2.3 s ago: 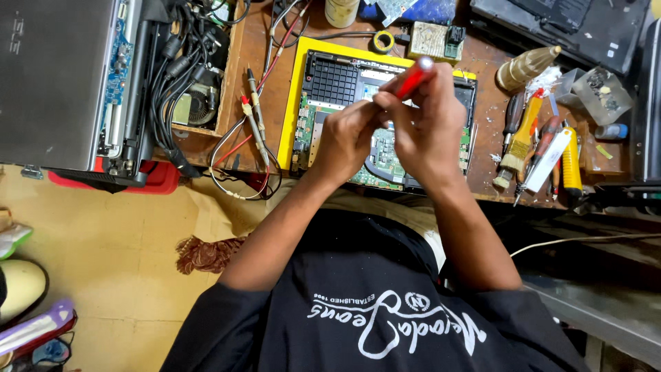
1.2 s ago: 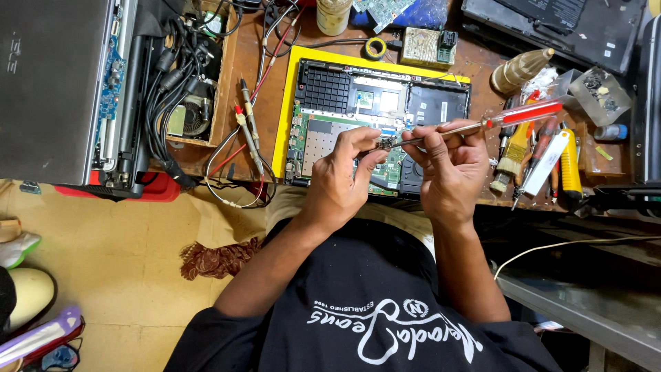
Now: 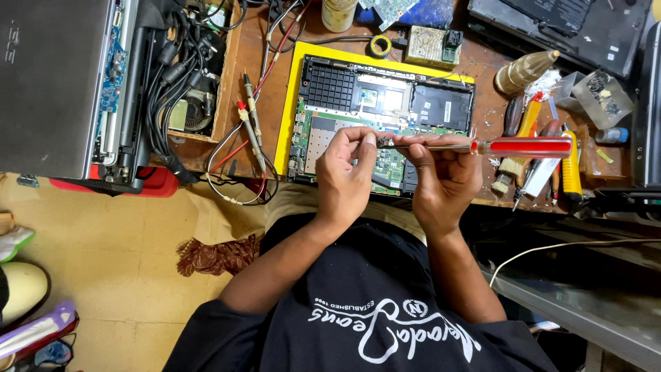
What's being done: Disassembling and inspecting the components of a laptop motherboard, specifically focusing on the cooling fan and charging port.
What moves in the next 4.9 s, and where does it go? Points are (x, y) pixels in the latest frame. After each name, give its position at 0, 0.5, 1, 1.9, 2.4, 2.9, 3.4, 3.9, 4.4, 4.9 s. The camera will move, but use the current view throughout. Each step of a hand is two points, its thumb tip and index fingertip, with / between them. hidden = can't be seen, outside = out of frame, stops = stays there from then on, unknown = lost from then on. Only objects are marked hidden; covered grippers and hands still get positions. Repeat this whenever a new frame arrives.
red-handled screwdriver: (472, 147) (497, 155) (496, 161) (490, 159) (489, 162) (480, 140) (395, 143) (383, 147) (380, 128) (384, 141)
left hand: (372, 136)/(378, 136) (358, 127)/(367, 129) (362, 135)/(370, 129) (358, 136)/(366, 134) (356, 137)/(364, 135) (337, 139)/(347, 122) (334, 153)/(348, 135) (356, 159)/(365, 145) (357, 152)/(362, 152) (375, 167)/(375, 149)
right hand: (416, 143)/(430, 146) (443, 144)/(461, 148) (442, 145)/(460, 152) (433, 144)/(452, 150) (433, 145)/(450, 151) (412, 138)/(429, 137) (371, 150)/(375, 149) (366, 154)/(369, 150) (350, 156)/(365, 128) (355, 147)/(393, 132)

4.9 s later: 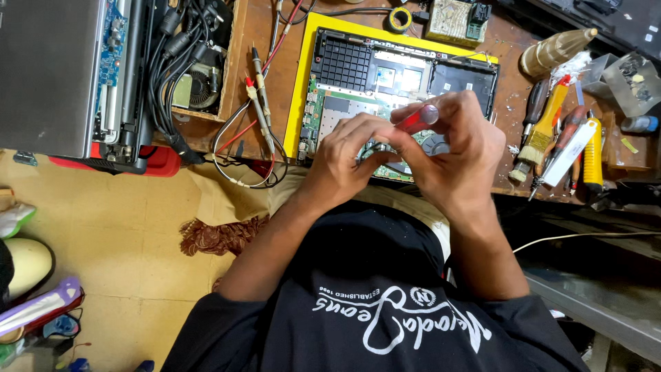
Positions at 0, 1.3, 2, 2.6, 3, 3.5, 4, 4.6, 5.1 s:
red-handled screwdriver: (406, 126) (401, 132) (481, 137) (478, 145) (485, 153) (506, 174) (516, 163) (456, 138) (423, 133)
left hand: (392, 153)/(394, 134) (371, 140)/(381, 149) (388, 163)/(389, 137) (389, 163)/(387, 152) (385, 153)/(387, 153) (376, 142)/(378, 141) (373, 146)/(376, 131) (364, 151)/(368, 133) (407, 153)/(405, 135)
right hand: (378, 132)/(420, 117) (390, 134)/(385, 122) (433, 143)/(441, 132) (440, 146)/(444, 142) (438, 149)/(444, 148) (453, 156)/(462, 160) (461, 150)/(465, 150) (413, 141)/(412, 141) (401, 145)/(399, 148)

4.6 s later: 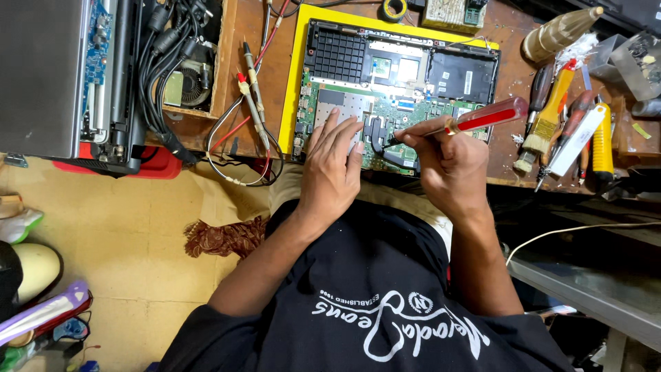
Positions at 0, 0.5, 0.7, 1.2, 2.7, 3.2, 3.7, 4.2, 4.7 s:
red-handled screwdriver: (452, 127) (418, 123) (412, 135) (430, 117) (363, 64) (366, 53) (368, 53) stops
left hand: (358, 144)/(362, 126) (403, 146)/(399, 127) (403, 146)/(400, 133) (378, 148)/(415, 119) (373, 100)/(391, 106) (367, 84)/(382, 91) stops
right hand: (407, 132)/(406, 132) (395, 137)/(393, 139) (389, 145)/(400, 141) (431, 120)/(440, 83) (482, 113)/(484, 105) (464, 121)/(468, 120) (466, 125)/(468, 123) (468, 121)/(468, 122) (468, 118)/(466, 122)

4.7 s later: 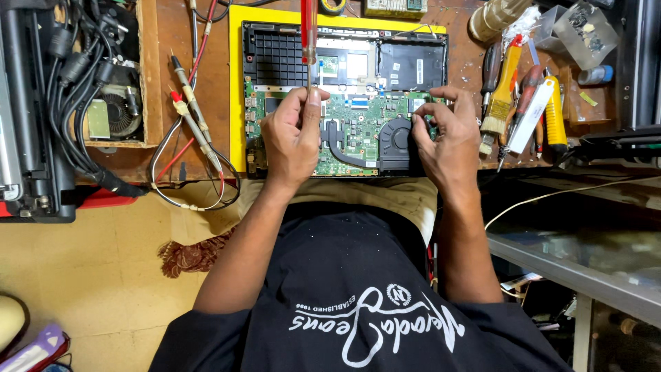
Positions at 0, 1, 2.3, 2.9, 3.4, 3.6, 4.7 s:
red-handled screwdriver: (309, 63) (313, 60) (313, 59) (272, 50) (256, 52) (257, 52) (458, 106)
left hand: (312, 96)/(328, 99) (315, 96)/(332, 100) (316, 95)/(331, 98) (276, 74)/(295, 71) (260, 77)/(282, 77) (261, 78)/(284, 77) (295, 94)/(311, 82)
right hand: (421, 113)/(419, 117) (457, 114)/(452, 101) (490, 120)/(482, 106) (498, 123)/(482, 106) (494, 121)/(478, 108) (493, 121)/(477, 109) (423, 109)/(423, 100)

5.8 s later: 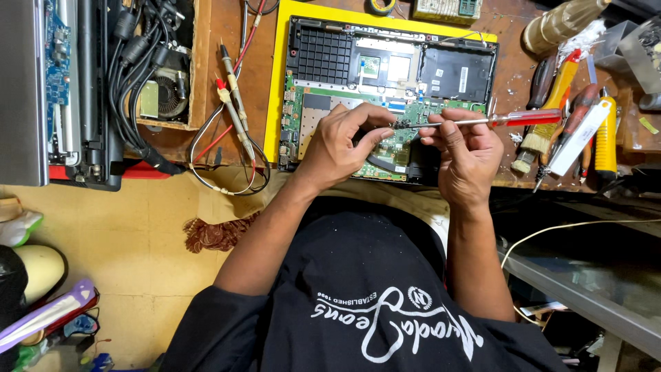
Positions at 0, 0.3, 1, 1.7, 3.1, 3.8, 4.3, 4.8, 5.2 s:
red-handled screwdriver: (481, 121) (482, 123) (483, 125) (484, 131) (483, 125) (495, 133) (498, 132) (529, 151) (496, 174)
left hand: (390, 131)/(396, 118) (386, 127)/(394, 123) (386, 124)/(392, 119) (387, 121)/(393, 119) (378, 116)/(388, 117) (382, 116)/(388, 126) (381, 115)/(388, 126) (389, 142)/(397, 146) (395, 159)/(413, 148)
right hand: (446, 122)/(447, 111) (443, 123)/(443, 114) (444, 125)/(445, 117) (444, 128)/(444, 122) (451, 121)/(448, 117) (468, 124)/(464, 120) (471, 122)/(468, 119) (481, 142)/(478, 141) (447, 171)/(447, 177)

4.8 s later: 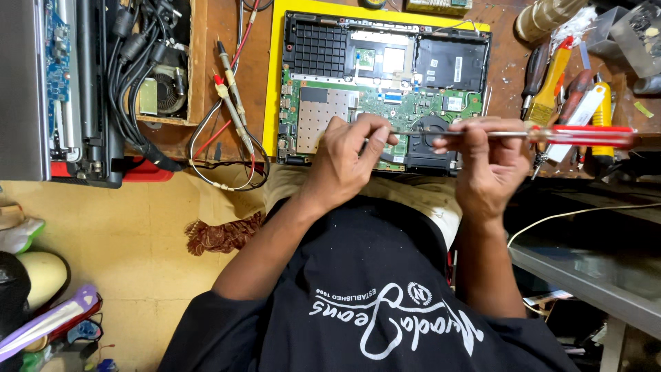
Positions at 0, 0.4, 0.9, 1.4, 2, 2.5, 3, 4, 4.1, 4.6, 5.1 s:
red-handled screwdriver: (522, 134) (490, 158) (462, 178) (459, 166) (451, 168) (456, 184) (448, 174) (500, 104) (495, 105) (484, 105) (490, 108)
left hand: (384, 131)/(392, 135) (390, 147)/(408, 137) (420, 169)/(431, 151) (414, 176)/(432, 177) (419, 164)/(428, 181) (427, 173)/(446, 172) (422, 168)/(439, 167) (401, 149)/(397, 118) (392, 143)/(392, 123) (380, 132)/(381, 131) (374, 120)/(386, 127)
right hand: (474, 129)/(472, 128) (441, 158)/(442, 164) (425, 161)/(442, 175) (466, 193)/(478, 139) (461, 182)/(470, 145) (445, 210)/(453, 143) (446, 169)/(455, 161) (436, 121)/(438, 119) (432, 121)/(434, 119) (430, 117)/(432, 115) (434, 117)/(438, 117)

